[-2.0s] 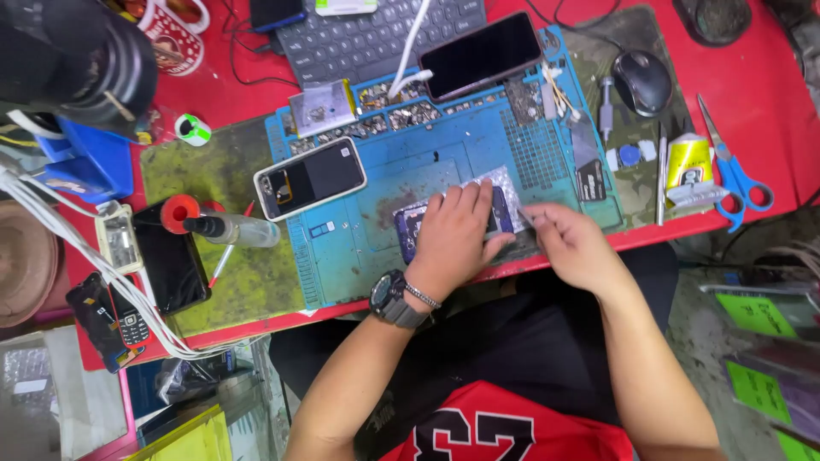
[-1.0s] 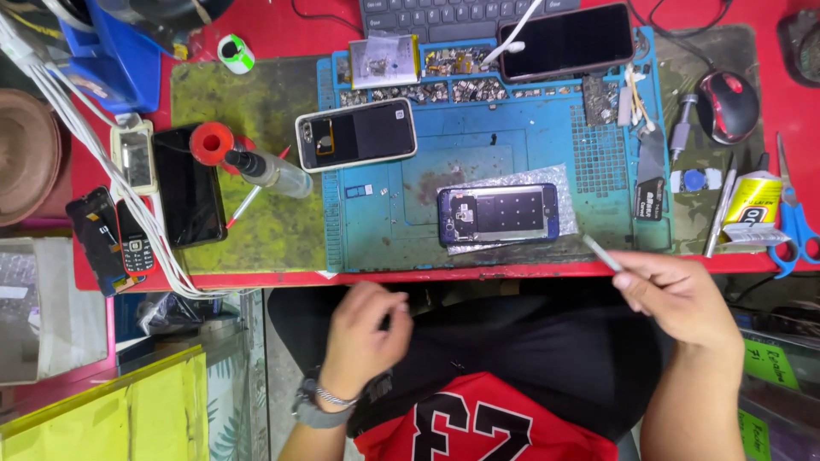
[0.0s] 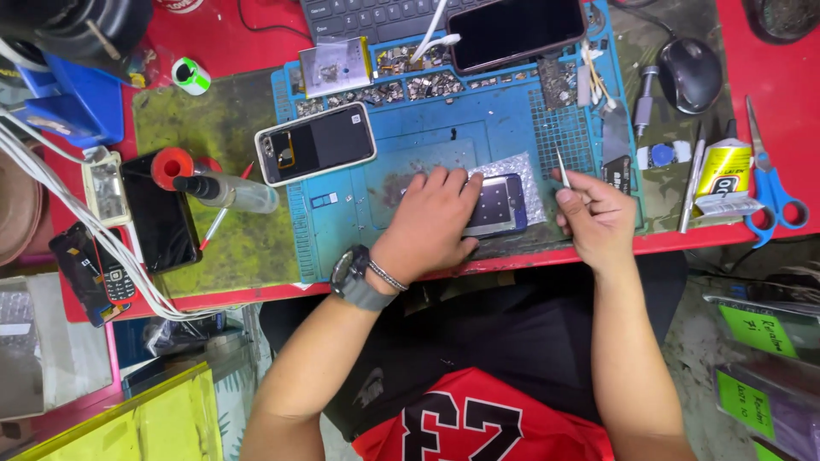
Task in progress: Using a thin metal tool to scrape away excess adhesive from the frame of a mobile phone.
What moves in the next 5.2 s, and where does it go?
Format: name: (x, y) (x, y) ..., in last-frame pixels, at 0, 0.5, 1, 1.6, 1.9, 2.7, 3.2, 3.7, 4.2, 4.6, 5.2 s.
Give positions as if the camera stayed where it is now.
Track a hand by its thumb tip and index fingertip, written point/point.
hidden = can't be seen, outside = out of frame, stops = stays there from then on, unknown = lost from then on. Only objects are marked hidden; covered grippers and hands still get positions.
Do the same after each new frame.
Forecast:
opened dark blue phone frame: (469, 209) (479, 207) (477, 208) (428, 200) (436, 210) (458, 212) (459, 210) (441, 203) (439, 202) (439, 197) (443, 196)
bubble wrap sheet: (484, 200) (485, 199) (486, 199) (428, 184) (431, 194) (443, 199) (446, 202) (452, 199) (464, 193) stops
thin metal scraping tool: (564, 174) (564, 176) (564, 175) (564, 176) (564, 174) (564, 172) (561, 171) (561, 173) (513, 271) (508, 265) (503, 260)
left hand: (470, 248)/(476, 179) (480, 246)/(476, 179) (483, 249)/(478, 173) (449, 216)/(391, 183) (433, 206)/(400, 192) (440, 203)/(429, 204) (497, 217)/(479, 153) (460, 182)/(422, 142) (488, 250)/(437, 154) (486, 250)/(441, 152) (486, 246)/(446, 150)
right hand: (561, 190)/(558, 173) (561, 196)/(558, 175) (560, 195)/(556, 174) (562, 197)/(559, 176) (563, 195)/(559, 174) (561, 192)/(560, 173) (559, 193)/(558, 174) (561, 195)/(559, 173) (518, 287)/(513, 262) (517, 283)/(508, 262) (517, 283)/(504, 258)

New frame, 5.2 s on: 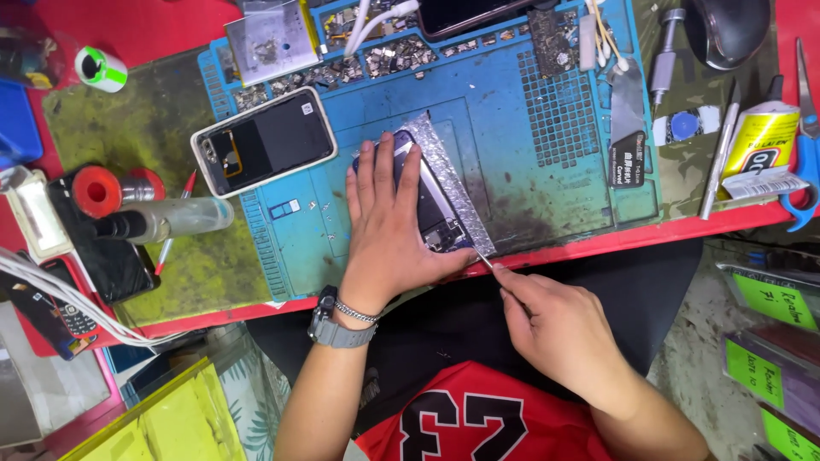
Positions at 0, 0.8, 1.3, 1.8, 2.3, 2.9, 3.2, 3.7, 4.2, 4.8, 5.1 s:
right hand: (510, 295)/(494, 267) (501, 285)/(488, 266) (497, 284)/(489, 260) (503, 281)/(501, 269) (500, 278)/(496, 264) (507, 298)/(497, 272) stops

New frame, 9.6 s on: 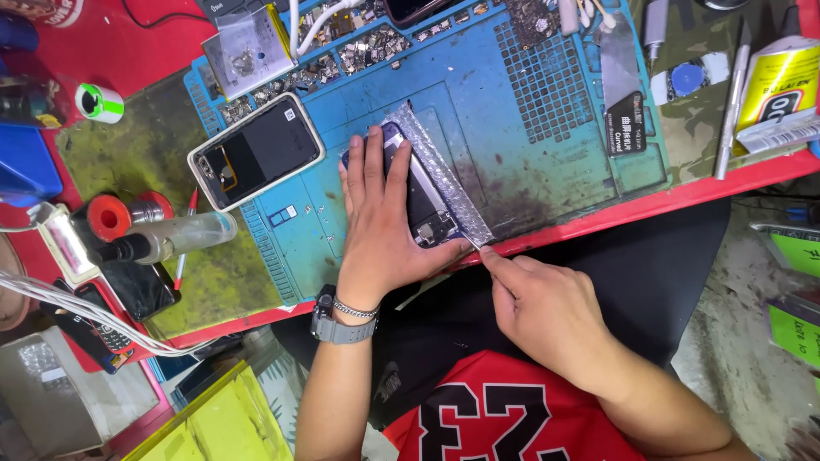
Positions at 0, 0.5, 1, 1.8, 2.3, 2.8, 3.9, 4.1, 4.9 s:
thin metal scraping tool: (477, 246) (477, 242) (479, 243) (480, 242) (475, 241) (481, 238) (473, 242) (472, 242) (462, 224)
right hand: (504, 278)/(484, 249) (501, 269)/(484, 244) (505, 274)/(488, 247) (501, 268)/(487, 242) (503, 273)/(479, 244) (502, 265)/(489, 241) (498, 274)/(481, 246) (495, 272)/(479, 244) (488, 253)/(469, 225)

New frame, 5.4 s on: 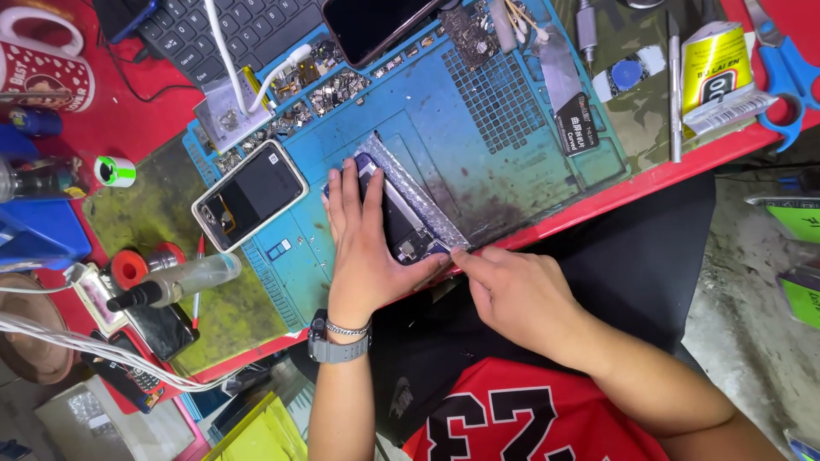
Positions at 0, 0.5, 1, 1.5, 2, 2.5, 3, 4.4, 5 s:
thin metal scraping tool: (447, 250) (440, 242) (445, 250) (442, 242) (444, 248) (445, 248) (448, 250) (475, 269) (470, 281)
left hand: (445, 253)/(380, 171) (447, 254)/(380, 170) (447, 253)/(379, 169) (444, 248)/(377, 168) (446, 251)/(378, 169) (448, 251)/(376, 169) (447, 255)/(374, 170) (445, 280)/(387, 185) (445, 279)/(390, 185)
right hand: (478, 275)/(455, 253) (470, 271)/(447, 242) (473, 285)/(455, 251) (472, 274)/(447, 243) (473, 280)/(452, 247) (472, 281)/(452, 250) (473, 284)/(452, 250) (476, 275)/(461, 261) (469, 288)/(452, 276)

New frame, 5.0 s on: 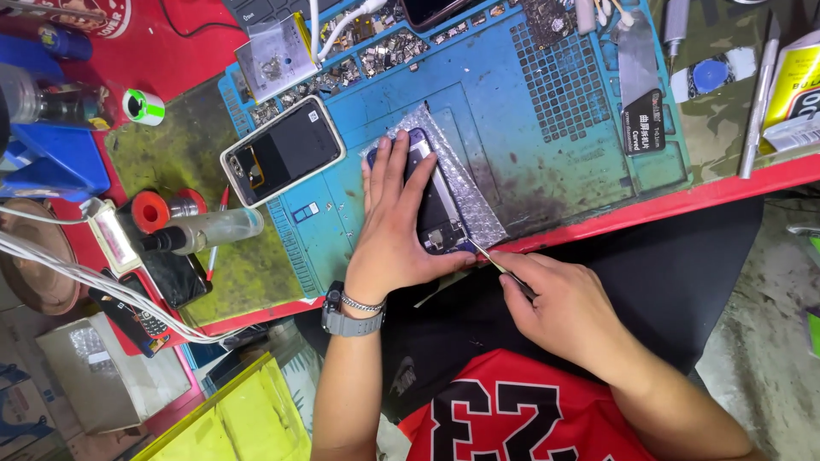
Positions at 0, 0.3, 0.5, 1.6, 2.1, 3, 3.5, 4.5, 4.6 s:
thin metal scraping tool: (504, 269) (485, 251) (483, 248) (485, 239) (471, 239) (471, 237) (474, 243) (470, 238) (470, 238)
left hand: (477, 263)/(436, 158) (477, 250)/(436, 155) (476, 247)/(436, 155) (474, 244)/(435, 157) (471, 240)/(435, 156) stops

